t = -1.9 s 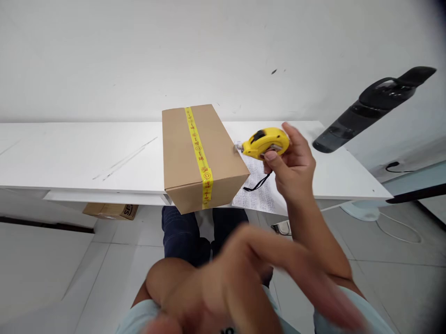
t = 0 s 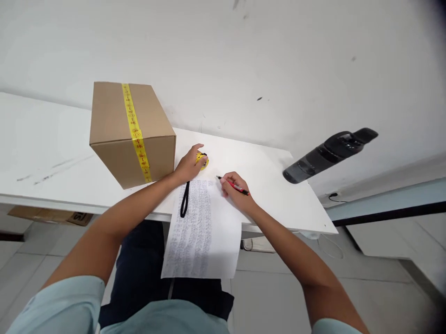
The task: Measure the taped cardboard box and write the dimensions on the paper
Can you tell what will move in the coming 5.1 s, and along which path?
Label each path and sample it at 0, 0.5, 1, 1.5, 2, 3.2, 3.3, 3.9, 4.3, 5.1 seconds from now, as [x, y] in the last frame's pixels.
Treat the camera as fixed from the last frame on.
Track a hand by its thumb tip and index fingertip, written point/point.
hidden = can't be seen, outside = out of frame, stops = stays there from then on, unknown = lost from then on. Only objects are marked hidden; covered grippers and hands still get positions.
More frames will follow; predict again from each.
yellow tape measure: [202, 161] [205, 164] [206, 164] [207, 164] [206, 164] [206, 166] [207, 165] [176, 251] [173, 222] [193, 120]
red and black pen: [233, 186] [232, 178] [232, 179] [233, 178] [233, 178] [233, 179] [233, 178] [226, 176] [214, 183] [214, 183]
left hand: [206, 157]/[203, 145] [210, 161]/[207, 149] [210, 166]/[212, 153] [211, 170]/[212, 152] [211, 171]/[209, 148] [212, 170]/[212, 158] [212, 169]/[212, 159] [190, 267]/[172, 248] [173, 245]/[159, 223] [17, 150]/[17, 141]
right hand: [221, 178]/[223, 179] [216, 172]/[218, 186] [214, 173]/[217, 186] [215, 172]/[216, 185] [216, 173]/[217, 185] [218, 172]/[218, 184] [218, 171]/[219, 184] [227, 173]/[222, 167] [179, 239]/[173, 204] [193, 126]/[201, 104]

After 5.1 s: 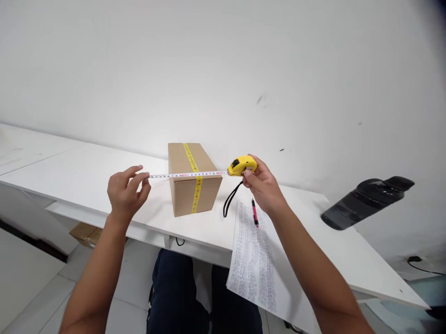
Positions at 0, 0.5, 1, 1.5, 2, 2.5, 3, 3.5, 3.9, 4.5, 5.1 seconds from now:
cardboard box with yellow tape: [194, 179] [194, 179] [198, 189] [205, 203] [215, 207] [215, 207] [215, 207] [215, 207] [215, 207] [204, 197] [209, 195]
yellow tape measure: [242, 166] [228, 164] [229, 165] [254, 205] [258, 210] [261, 217] [260, 216] [272, 250] [283, 256] [272, 222] [264, 203]
left hand: [144, 181]/[149, 177] [167, 187]/[179, 172] unknown
right hand: [243, 170]/[245, 156] [229, 167]/[229, 155] [223, 171]/[230, 154] [243, 211]/[255, 188] [249, 221]/[258, 197] [248, 228]/[260, 205] [249, 228]/[259, 205] [253, 265]/[275, 236] [262, 277]/[286, 245] [262, 233]/[270, 210] [255, 216]/[267, 193]

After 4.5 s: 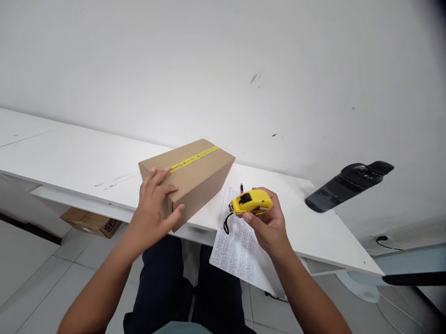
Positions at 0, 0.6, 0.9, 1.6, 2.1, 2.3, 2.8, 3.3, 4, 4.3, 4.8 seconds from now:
cardboard box with yellow tape: [187, 179] [194, 179] [194, 179] [194, 179] [194, 179] [194, 179] [194, 179] [183, 181] [193, 198] stops
yellow tape measure: [251, 202] [244, 183] [258, 151] [250, 152] [255, 154] [262, 160] [235, 214] [238, 226] [208, 250] [206, 262] [244, 173]
left hand: [180, 203]/[177, 189] [160, 207]/[164, 208] [148, 191]/[154, 186] [168, 198]/[170, 184] [165, 197]/[170, 193] [170, 206]/[175, 202] [204, 236]/[210, 240] [147, 189]/[136, 179] unknown
right hand: [240, 212]/[251, 192] [234, 195]/[248, 174] [253, 157]/[261, 147] [249, 158]/[249, 150] [254, 160]/[256, 152] [261, 166]/[262, 156] [235, 220]/[240, 185] [241, 230]/[226, 212] [200, 277]/[214, 234] [200, 305]/[215, 241] [244, 176]/[249, 161]

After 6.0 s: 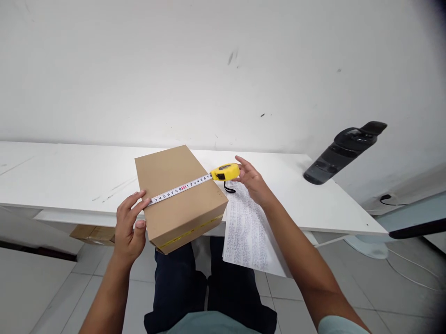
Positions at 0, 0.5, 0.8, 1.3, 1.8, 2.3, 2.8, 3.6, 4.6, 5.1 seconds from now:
yellow tape measure: [226, 173] [218, 166] [174, 189] [171, 180] [171, 180] [171, 180] [181, 179] [158, 160] stops
red and black pen: [242, 186] [242, 186] [242, 186] [242, 186] [243, 186] [266, 177] [261, 178] [266, 175] [254, 174] [255, 173]
sheet of paper with handwriting: [252, 230] [252, 230] [252, 230] [252, 230] [252, 230] [258, 226] [253, 211] [237, 216] [235, 203] [235, 203]
left hand: [141, 222]/[149, 200] [145, 224]/[152, 202] [160, 226]/[161, 197] [165, 234]/[151, 191] unknown
right hand: [238, 168]/[233, 156] [228, 150]/[224, 166] [174, 185]/[185, 184] [234, 146]/[229, 145] [240, 174]/[236, 175] [256, 172]/[254, 176] [252, 174]/[249, 177] [256, 172]/[247, 173] [240, 179]/[240, 182] [241, 178]/[241, 182]

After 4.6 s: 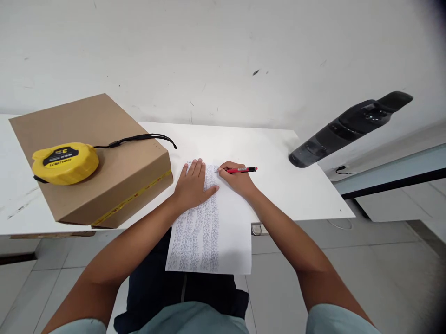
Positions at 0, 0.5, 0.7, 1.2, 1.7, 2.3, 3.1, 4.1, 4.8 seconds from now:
yellow tape measure: [66, 163] [66, 163] [66, 163] [66, 163] [66, 163] [66, 163] [66, 163] [231, 265] [193, 266]
red and black pen: [238, 170] [239, 169] [239, 169] [240, 170] [241, 170] [242, 170] [242, 168] [231, 176] [231, 176]
right hand: [219, 170]/[219, 174] [220, 170]/[220, 174] [220, 170]/[220, 174] [221, 171]/[221, 174] [221, 171]/[222, 175] [223, 171]/[224, 176] [239, 163]/[236, 154] outside/[242, 279] outside/[177, 256]

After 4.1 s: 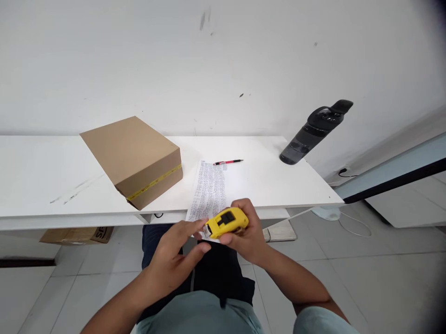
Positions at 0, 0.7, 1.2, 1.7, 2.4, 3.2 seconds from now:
yellow tape measure: [226, 223] [198, 229] [199, 125] [183, 134] [188, 137] [204, 201]
left hand: [206, 246]/[206, 218] [170, 236]/[178, 226] [91, 198]/[87, 194] [113, 193]/[116, 182] [120, 194]/[116, 185] [192, 220]/[191, 222]
right hand: [215, 241]/[230, 215] [199, 250]/[188, 208] [197, 131]/[204, 123] [179, 138]/[182, 127] [184, 141]/[189, 129] [209, 202]/[200, 189]

